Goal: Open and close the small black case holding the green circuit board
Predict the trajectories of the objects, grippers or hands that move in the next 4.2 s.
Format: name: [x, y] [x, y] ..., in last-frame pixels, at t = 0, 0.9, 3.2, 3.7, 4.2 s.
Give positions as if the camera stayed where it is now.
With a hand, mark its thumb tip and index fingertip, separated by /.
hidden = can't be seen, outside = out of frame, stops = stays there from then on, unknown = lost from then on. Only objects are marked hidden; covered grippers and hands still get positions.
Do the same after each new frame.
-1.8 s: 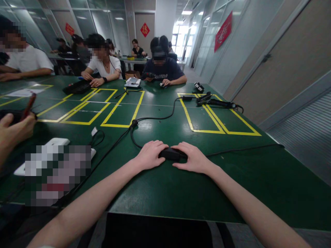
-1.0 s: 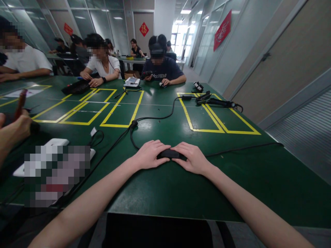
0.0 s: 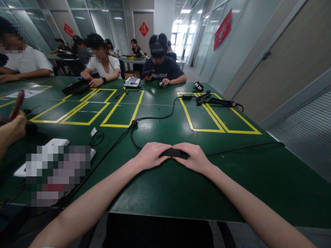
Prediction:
black plastic case lid: [172, 152] [174, 151] hidden hidden [248, 131]
black plastic case base: [172, 156] [174, 155] hidden hidden [242, 136]
green circuit board with black power cord: [172, 154] [174, 153] hidden hidden [243, 131]
left hand: [170, 156]/[173, 147] [173, 157]/[169, 150] [170, 159]/[175, 152] [170, 159]/[175, 153] [170, 159]/[175, 155]

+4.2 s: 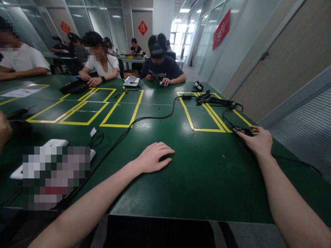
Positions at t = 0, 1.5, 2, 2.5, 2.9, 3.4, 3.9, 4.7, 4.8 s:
black plastic case lid: [247, 131] hidden hidden hidden [169, 153] [170, 157] [170, 155] [168, 150] [168, 149]
black plastic case base: [241, 136] [239, 134] [238, 134] [213, 147] [176, 168] [171, 167] stops
green circuit board with black power cord: [242, 131] [242, 131] [254, 130] [215, 144] [175, 158] [172, 163] [172, 162] [169, 158] [169, 158]
left hand: [171, 160]/[175, 155] [171, 159]/[174, 157] [171, 160]/[173, 158] [170, 160]/[173, 159] [172, 164]/[174, 153] [171, 174]/[167, 162] [171, 172]/[163, 161] [170, 170]/[167, 150] [170, 171]/[168, 150]
right hand: [237, 131]/[245, 129] [236, 134]/[237, 130] [246, 130]/[254, 127] unknown

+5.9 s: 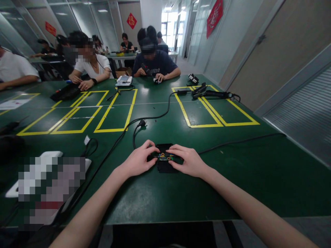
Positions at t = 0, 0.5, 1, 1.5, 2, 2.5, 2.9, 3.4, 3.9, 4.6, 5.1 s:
left hand: [156, 159]/[160, 155] [155, 158]/[158, 153] [155, 154]/[155, 156] [157, 161]/[152, 165] [157, 160]/[154, 162] [157, 160]/[158, 161] [157, 160]/[158, 161] [158, 159]/[158, 160] [157, 158]/[160, 152] [158, 159]/[157, 155] [158, 159]/[156, 155]
right hand: [170, 161]/[165, 154] [171, 157]/[166, 149] [178, 151]/[180, 156] [178, 157]/[180, 163] [178, 156]/[178, 162] [176, 154]/[177, 161] [175, 153]/[179, 162] [175, 156]/[179, 161] [173, 156]/[178, 161] [174, 152]/[174, 147] [173, 156]/[172, 152]

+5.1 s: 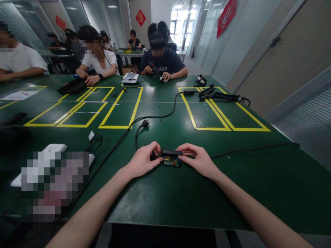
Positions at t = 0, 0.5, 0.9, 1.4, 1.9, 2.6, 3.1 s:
black plastic case lid: [172, 153] [171, 157] [171, 160] [172, 161] [173, 162] [173, 161] [174, 155]
left hand: [162, 159]/[160, 155] [159, 165]/[164, 156] [162, 168]/[165, 158] [164, 168]/[166, 160] [168, 168]/[166, 164] [172, 168]/[170, 159] [170, 161]/[174, 151]
right hand: [177, 157]/[177, 153] [177, 165]/[179, 161] [176, 167]/[175, 162] [175, 168]/[169, 160] [172, 168]/[175, 163] [174, 167]/[171, 160] [178, 157]/[175, 152]

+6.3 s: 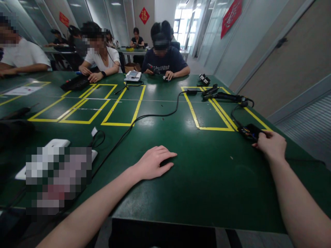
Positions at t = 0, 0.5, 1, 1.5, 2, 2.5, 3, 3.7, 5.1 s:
black plastic case lid: hidden [252, 131] hidden hidden hidden hidden hidden [175, 153] [171, 144]
black plastic case base: hidden [247, 137] [247, 136] [245, 135] [229, 137] [215, 139] [177, 174] [177, 174] [175, 166]
green circuit board with black power cord: hidden [247, 133] [248, 131] [248, 131] [234, 132] [221, 134] [175, 161] [177, 165] [173, 155]
left hand: [173, 164]/[178, 157] [173, 164]/[177, 157] [173, 163]/[176, 160] [173, 164]/[176, 161] [173, 163]/[176, 161] [173, 164]/[176, 162] [174, 162]/[173, 155] [175, 173]/[176, 157] [165, 154]/[168, 151]

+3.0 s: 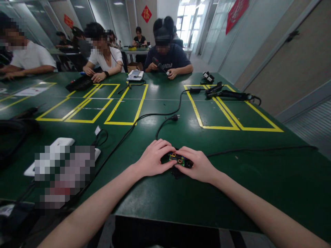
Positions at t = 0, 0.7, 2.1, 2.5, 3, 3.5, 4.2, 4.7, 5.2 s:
black plastic case lid: hidden [177, 152] [173, 143] stops
black plastic case base: [178, 173] [179, 173] [177, 165] [177, 165] [177, 165] [178, 167] [176, 160] stops
green circuit board with black power cord: [177, 160] [179, 164] [175, 154] [174, 153] [177, 151] [177, 163] [175, 155] stops
left hand: [176, 161]/[175, 154] [177, 172]/[178, 156] [166, 153]/[170, 150] [166, 152]/[168, 146] [168, 149]/[165, 152] [168, 161]/[164, 161] [163, 155]/[164, 155] [165, 154]/[164, 157] [166, 153]/[164, 156]
right hand: [176, 164]/[171, 157] [179, 170]/[175, 162] [176, 158]/[174, 150] [177, 155]/[176, 145] [189, 149]/[188, 151] [187, 160]/[187, 164] [187, 155]/[184, 156] [186, 151]/[186, 158] [184, 150]/[188, 158]

